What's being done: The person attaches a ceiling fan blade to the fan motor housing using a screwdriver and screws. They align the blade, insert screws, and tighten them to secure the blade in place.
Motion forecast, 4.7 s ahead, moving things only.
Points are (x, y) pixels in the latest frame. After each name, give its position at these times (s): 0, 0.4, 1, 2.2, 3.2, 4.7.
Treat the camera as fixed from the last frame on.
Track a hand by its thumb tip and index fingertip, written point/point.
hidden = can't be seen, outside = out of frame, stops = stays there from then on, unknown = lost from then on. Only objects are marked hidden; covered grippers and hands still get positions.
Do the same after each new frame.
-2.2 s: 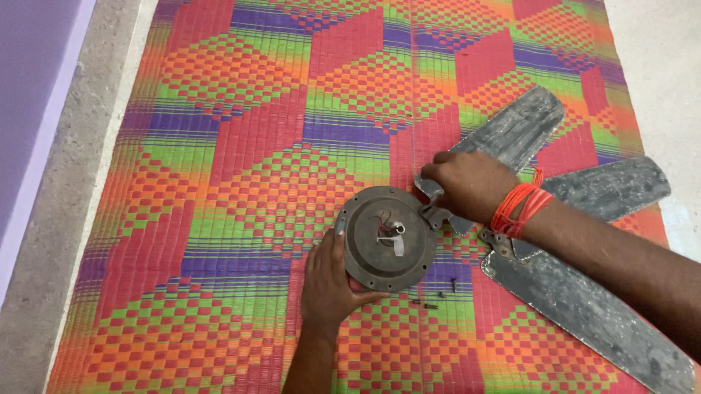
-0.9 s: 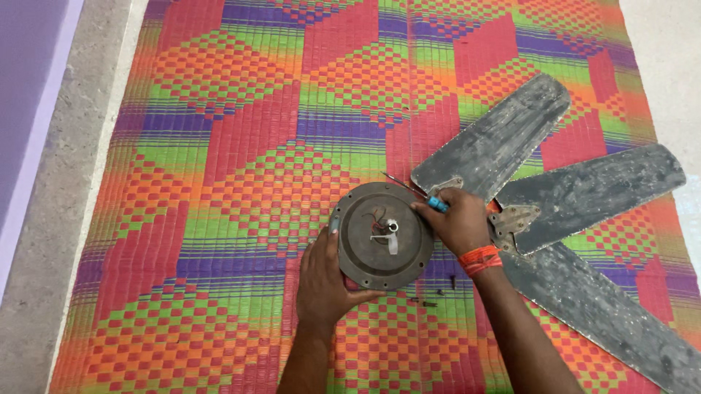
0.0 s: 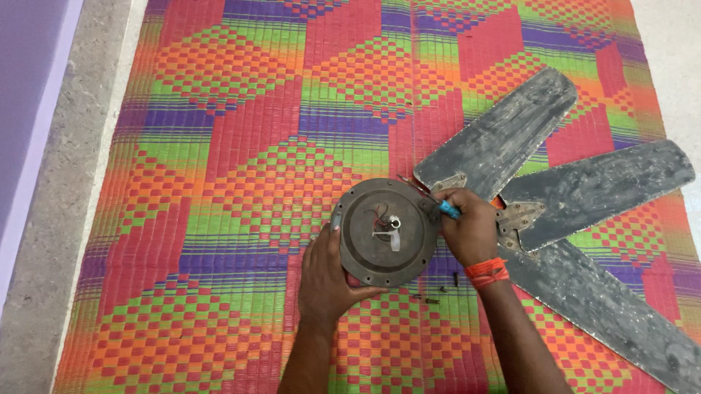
blue-handled screwdriver: (438, 204) (487, 256) (522, 234) (507, 213) (631, 245) (580, 255)
dark grey fan blade with bracket: (501, 138) (501, 138) (501, 138) (518, 145) (654, 188) (604, 196)
right hand: (446, 206)/(445, 205) (482, 262)/(486, 259) (511, 240)/(501, 240) (478, 217)/(491, 216) (585, 237)/(602, 246) (543, 250)/(561, 249)

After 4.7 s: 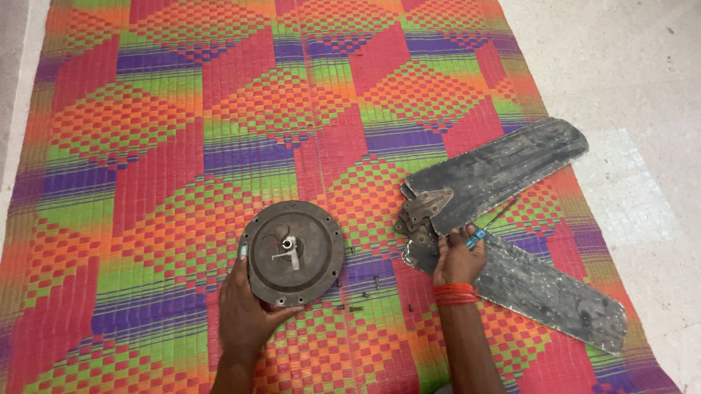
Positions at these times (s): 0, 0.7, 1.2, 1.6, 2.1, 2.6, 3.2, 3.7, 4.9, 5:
blue-handled screwdriver: (483, 230) (394, 239) (373, 250) (364, 270) (356, 273) (379, 282) (380, 256) (363, 259) (314, 327) (324, 324)
right hand: (453, 232)/(467, 229) (379, 232)/(377, 234) (354, 252)/(360, 245) (352, 278)/(355, 276) (338, 286)/(347, 280) (363, 282)/(374, 281) (354, 254)/(358, 252) (349, 254)/(348, 257) (307, 336)/(301, 324) (317, 328)/(312, 316)

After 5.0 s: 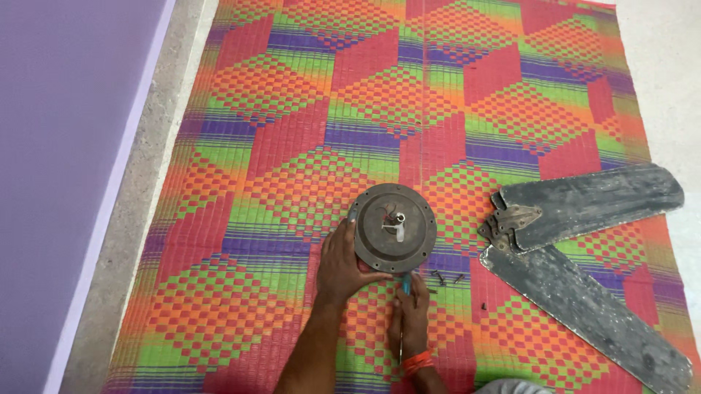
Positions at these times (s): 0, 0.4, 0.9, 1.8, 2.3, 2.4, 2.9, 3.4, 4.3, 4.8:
blue-handled screwdriver: (405, 295) (420, 280) (412, 283) (404, 280) (407, 280) (407, 279) (411, 280) stops
left hand: (390, 280)/(351, 219) (391, 282)/(352, 220) (385, 279)/(342, 218) (353, 240)/(335, 209) (362, 256)/(345, 224) (353, 235)/(346, 220) (353, 251)/(341, 227) (352, 227)/(349, 225) (350, 232)/(342, 204) (358, 249)/(344, 214)
right hand: (398, 297)/(395, 286) (414, 270)/(419, 253) (385, 272)/(422, 250) (375, 270)/(418, 247) (372, 276)/(426, 247) (371, 276)/(424, 248) (378, 272)/(427, 247) (375, 275)/(428, 245) (385, 273)/(427, 245) (374, 283)/(431, 248)

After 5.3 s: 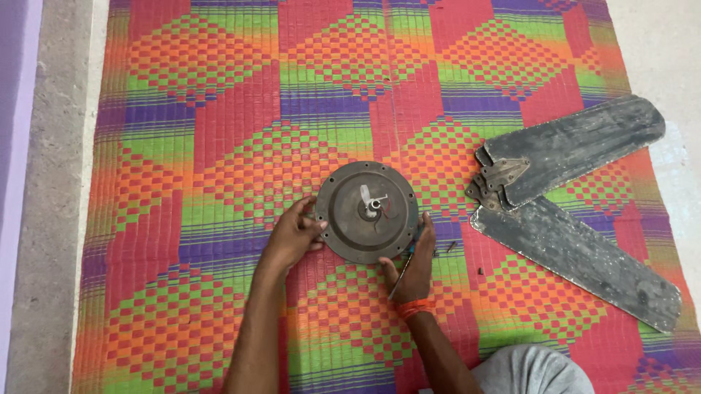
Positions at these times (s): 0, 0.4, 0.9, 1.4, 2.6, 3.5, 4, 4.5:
blue-handled screwdriver: (406, 263) (402, 265) (401, 267) (406, 267) (401, 267) (401, 282) (406, 279) (456, 272)
left hand: (326, 224)/(315, 198) (321, 213)/(314, 197) (321, 217)/(315, 196) (322, 219)/(310, 201) (313, 216)/(305, 203) (361, 265)/(303, 220) stops
right hand: (376, 255)/(429, 216) (369, 261)/(420, 217) (368, 259)/(419, 218) (375, 258)/(421, 218) (357, 271)/(410, 220) (360, 269)/(417, 220) (361, 270)/(416, 221) (419, 247)/(424, 227)

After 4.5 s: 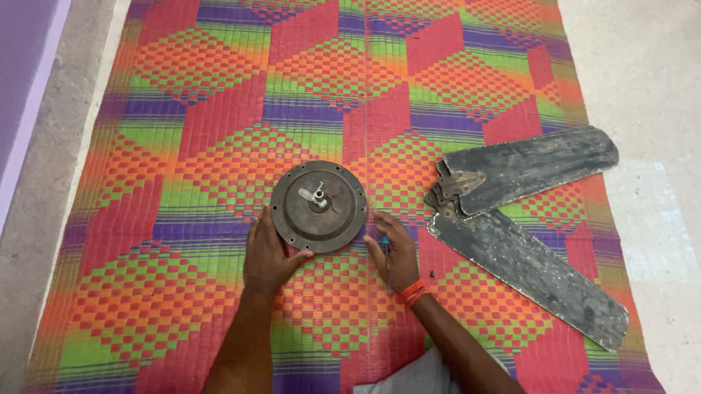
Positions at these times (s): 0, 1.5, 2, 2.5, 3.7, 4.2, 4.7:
blue-handled screwdriver: (387, 257) (382, 254) (379, 280) (340, 276) stops
right hand: (365, 239)/(373, 222) (373, 238)/(375, 220) (383, 275)/(380, 251) (479, 191)/(469, 193) (474, 200)/(465, 204) (490, 204)/(474, 209) (504, 199)/(483, 197)

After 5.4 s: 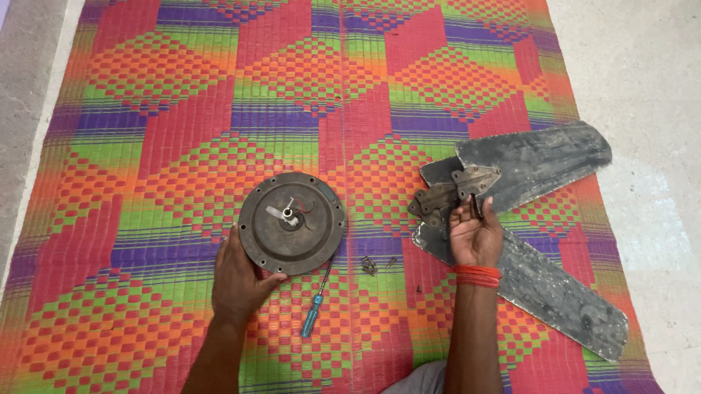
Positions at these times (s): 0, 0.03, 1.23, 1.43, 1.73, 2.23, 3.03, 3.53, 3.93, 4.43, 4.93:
dark grey fan blade with bracket: (533, 164) (534, 164) (462, 192) (455, 194) (450, 196) stops
right hand: (491, 199)/(481, 199) (489, 199)/(481, 199) (386, 226)/(389, 217) (381, 228)/(382, 225) (374, 232)/(381, 222) (370, 232)/(374, 224) (399, 220)/(399, 229) (400, 226)/(401, 234) (399, 226)/(401, 236) (400, 226)/(399, 232) (399, 227)/(400, 230)

